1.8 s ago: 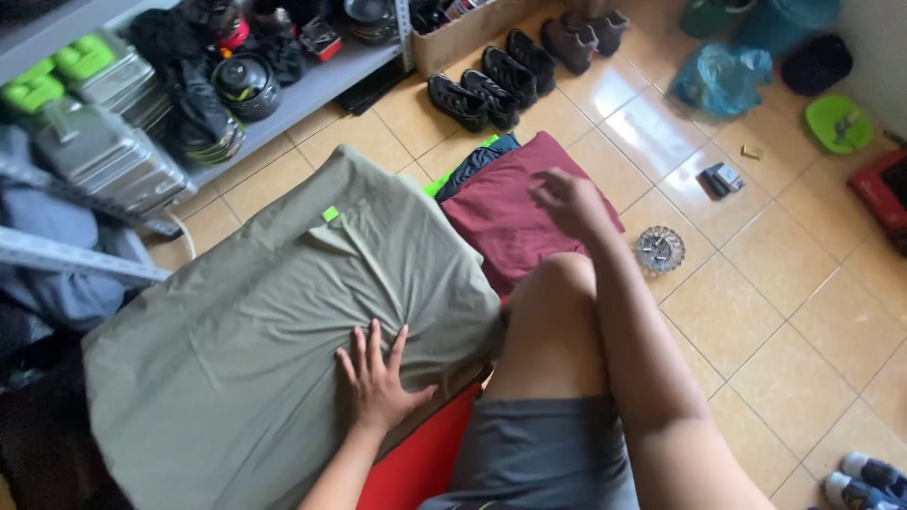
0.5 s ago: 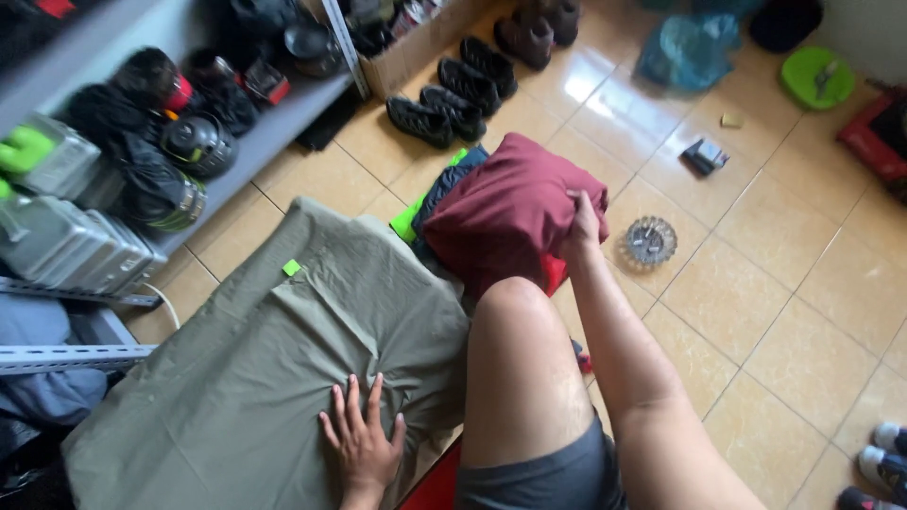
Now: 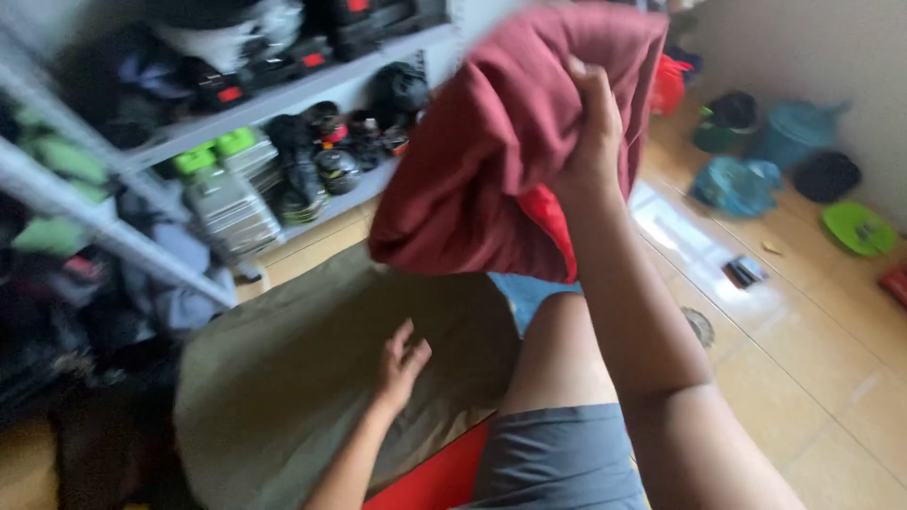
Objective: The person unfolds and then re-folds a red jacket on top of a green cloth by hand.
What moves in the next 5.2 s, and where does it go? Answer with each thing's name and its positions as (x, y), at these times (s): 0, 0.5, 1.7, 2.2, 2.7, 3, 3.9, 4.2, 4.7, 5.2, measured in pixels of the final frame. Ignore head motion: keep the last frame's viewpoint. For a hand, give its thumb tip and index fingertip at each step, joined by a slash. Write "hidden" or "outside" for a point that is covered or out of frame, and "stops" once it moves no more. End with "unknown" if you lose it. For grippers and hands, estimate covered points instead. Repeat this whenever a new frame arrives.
red and maroon jacket: (510, 142) (364, 292) (307, 293) (365, 312) (356, 317) (365, 336) (369, 336) (357, 340) (356, 342) (350, 335)
left hand: (423, 345)/(410, 323) (194, 339)/(209, 332) (55, 313)/(5, 277) (274, 410)/(245, 360) (236, 386)/(232, 368) (202, 389)/(212, 364) (345, 411)/(350, 388) (145, 404)/(133, 390) (336, 399)/(334, 371) (249, 368)/(255, 344)
right hand: (573, 65)/(576, 77) (357, 420)/(336, 415) (475, 190)/(464, 172) (485, 342)/(482, 288) (497, 285)/(502, 294) (518, 288)/(530, 298) (505, 289)/(504, 269) (534, 258)/(536, 249) (520, 266)/(526, 265) (515, 304)/(531, 263)

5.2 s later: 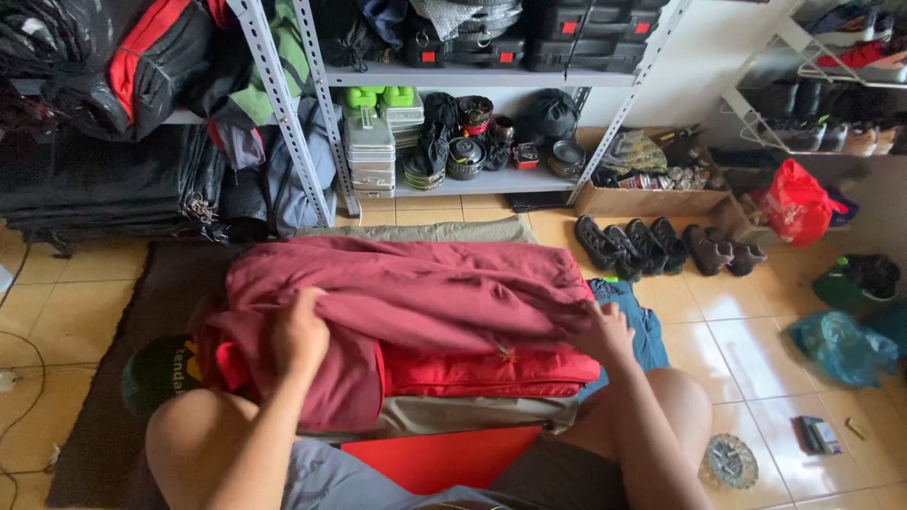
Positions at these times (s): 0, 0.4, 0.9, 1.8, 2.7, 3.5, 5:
red and maroon jacket: (404, 315) (405, 317) (407, 318) (408, 318) (435, 313) (412, 312) (426, 275)
left hand: (308, 314)/(321, 294) (285, 333)/(286, 301) (346, 350)/(363, 333) (329, 359)/(343, 298) (255, 332)/(247, 302) (325, 313)/(332, 304) (195, 249)/(196, 231)
right hand: (559, 337)/(583, 305) (567, 320)/(576, 304) (583, 324)/(587, 320) (540, 363)/(565, 295) (555, 254)/(577, 214) (490, 374)/(484, 350) (655, 260)/(644, 260)

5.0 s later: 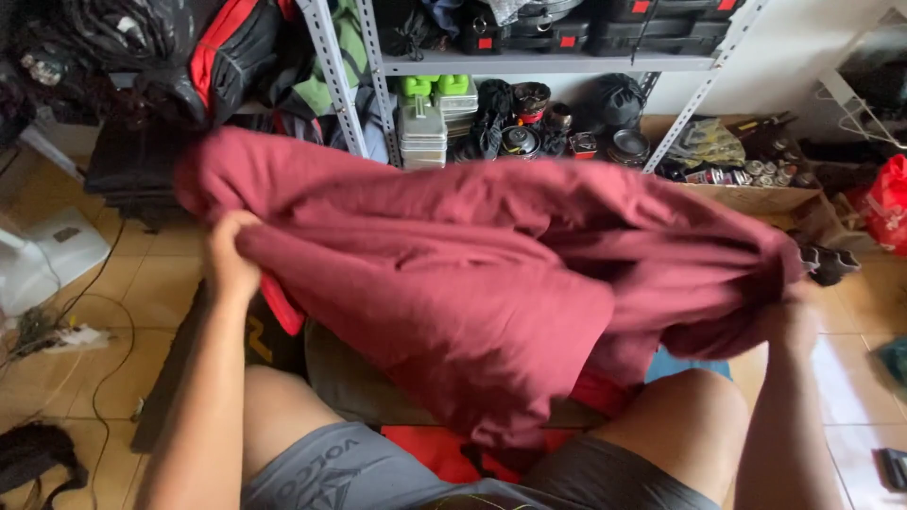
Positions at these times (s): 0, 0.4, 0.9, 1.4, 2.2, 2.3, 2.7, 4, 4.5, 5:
red and maroon jacket: (482, 276) (450, 315) (450, 330) (473, 325) (474, 321) (477, 320) (470, 319) (486, 285) (499, 289) (493, 299)
left hand: (259, 240)/(260, 223) (280, 307)/(265, 303) (301, 331)/(296, 322) (328, 300)/(327, 301) (364, 325)/(343, 281) (363, 323)/(343, 284) (357, 309)/(345, 291) (328, 318)/(300, 277) (441, 340)/(432, 278) (385, 323)/(379, 305)
right hand: (745, 272)/(730, 271) (626, 299)/(635, 258) (594, 308)/(587, 301) (700, 393)/(721, 391) (352, 356)/(357, 309) (351, 348)/(358, 311) (371, 344)/(373, 309) (553, 304)/(561, 262) (510, 339)/(491, 307) (600, 279)/(584, 261)

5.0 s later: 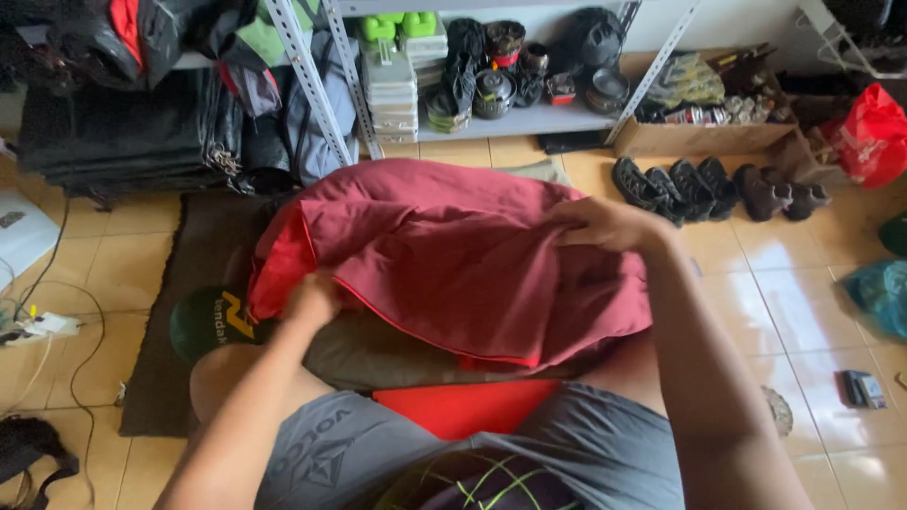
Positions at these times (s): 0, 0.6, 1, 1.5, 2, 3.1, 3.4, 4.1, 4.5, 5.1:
red and maroon jacket: (453, 266) (460, 236) (460, 251) (462, 227) (444, 256) (440, 256) (439, 256) (487, 177) (496, 245) (453, 261)
left hand: (345, 298)/(337, 278) (358, 302)/(343, 224) (298, 258)/(308, 244) (185, 249)/(195, 226) (336, 333)/(324, 253) (267, 261)/(267, 245) (275, 268)/(275, 249) (137, 183)/(146, 150) (264, 299)/(291, 286) (304, 344)/(305, 298)
right hand: (559, 240)/(543, 222) (466, 326)/(486, 277) (626, 292)/(613, 284) (687, 181)/(723, 179) (583, 313)/(607, 249) (614, 287)/(617, 287) (601, 288)/(614, 284) (882, 101)/(890, 90) (690, 265)/(698, 262) (604, 259)/(594, 255)

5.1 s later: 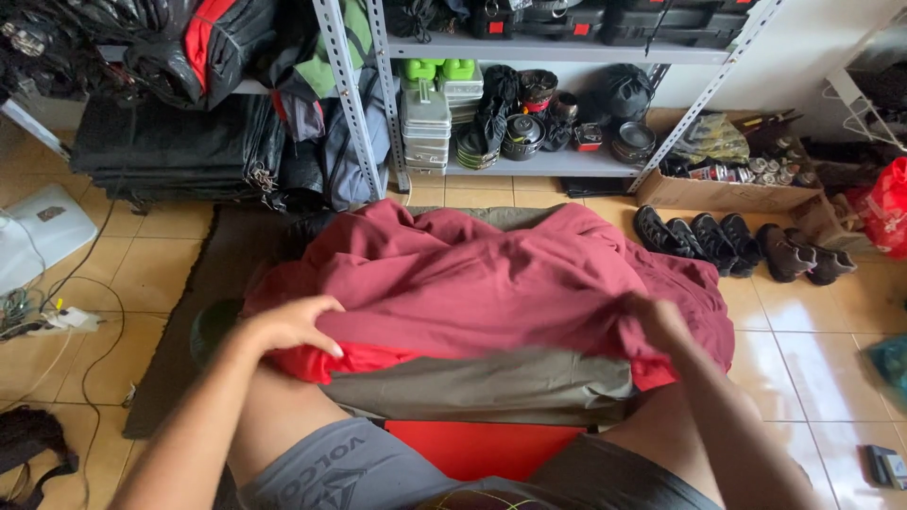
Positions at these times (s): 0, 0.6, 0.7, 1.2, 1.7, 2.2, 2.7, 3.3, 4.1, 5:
red and maroon jacket: (489, 290) (508, 290) (494, 290) (497, 272) (488, 265) (487, 259) (477, 246) (457, 243) (440, 241) (453, 247)
left hand: (345, 357)/(347, 312) (345, 265)/(341, 224) (337, 269)/(329, 228) (382, 258)/(382, 241) (385, 279)/(383, 247) (391, 271)/(371, 226) (378, 285)/(381, 264) (314, 254)/(303, 233) (321, 243)/(306, 233) (338, 243)/(327, 248)
right hand: (635, 303)/(624, 298) (707, 212)/(725, 200) (659, 219)/(671, 200) (502, 300)/(499, 239) (574, 228)/(579, 203) (607, 185)/(607, 183) (546, 162)/(547, 146) (340, 242)/(335, 229) (318, 229)/(317, 228) (333, 234)/(339, 233)

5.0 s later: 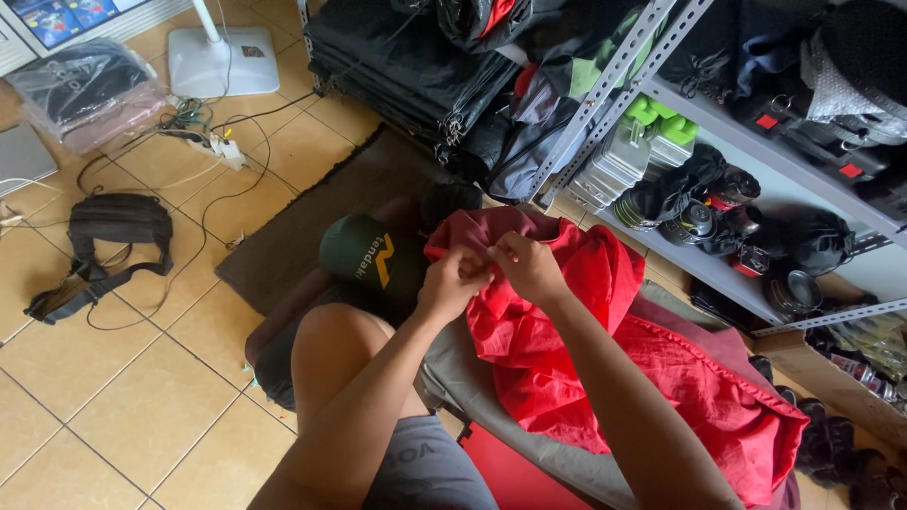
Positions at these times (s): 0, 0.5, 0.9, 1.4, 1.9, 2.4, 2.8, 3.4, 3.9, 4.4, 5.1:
red and maroon jacket: (609, 347) (607, 344) (616, 356) (610, 348) (589, 345) (612, 354) (607, 354) (686, 376) (664, 366) stops
left hand: (498, 270)/(480, 266) (503, 322)/(497, 306) (485, 350)/(473, 327) (550, 317)/(508, 277) (421, 248)/(407, 216) (495, 293)/(480, 274) (459, 227)/(436, 215) (660, 344)/(678, 336) (566, 352)/(585, 293) (576, 387)/(578, 333) (552, 352)/(577, 317)
right hand: (492, 254)/(495, 254) (558, 233)/(557, 236) (579, 249)/(576, 244) (539, 303)/(537, 308) (531, 319)/(550, 300) (566, 287)/(569, 269) (636, 377)/(642, 384) (599, 405)/(633, 370) (677, 368)/(676, 372) (663, 411)/(704, 389) (744, 394)/(756, 396)

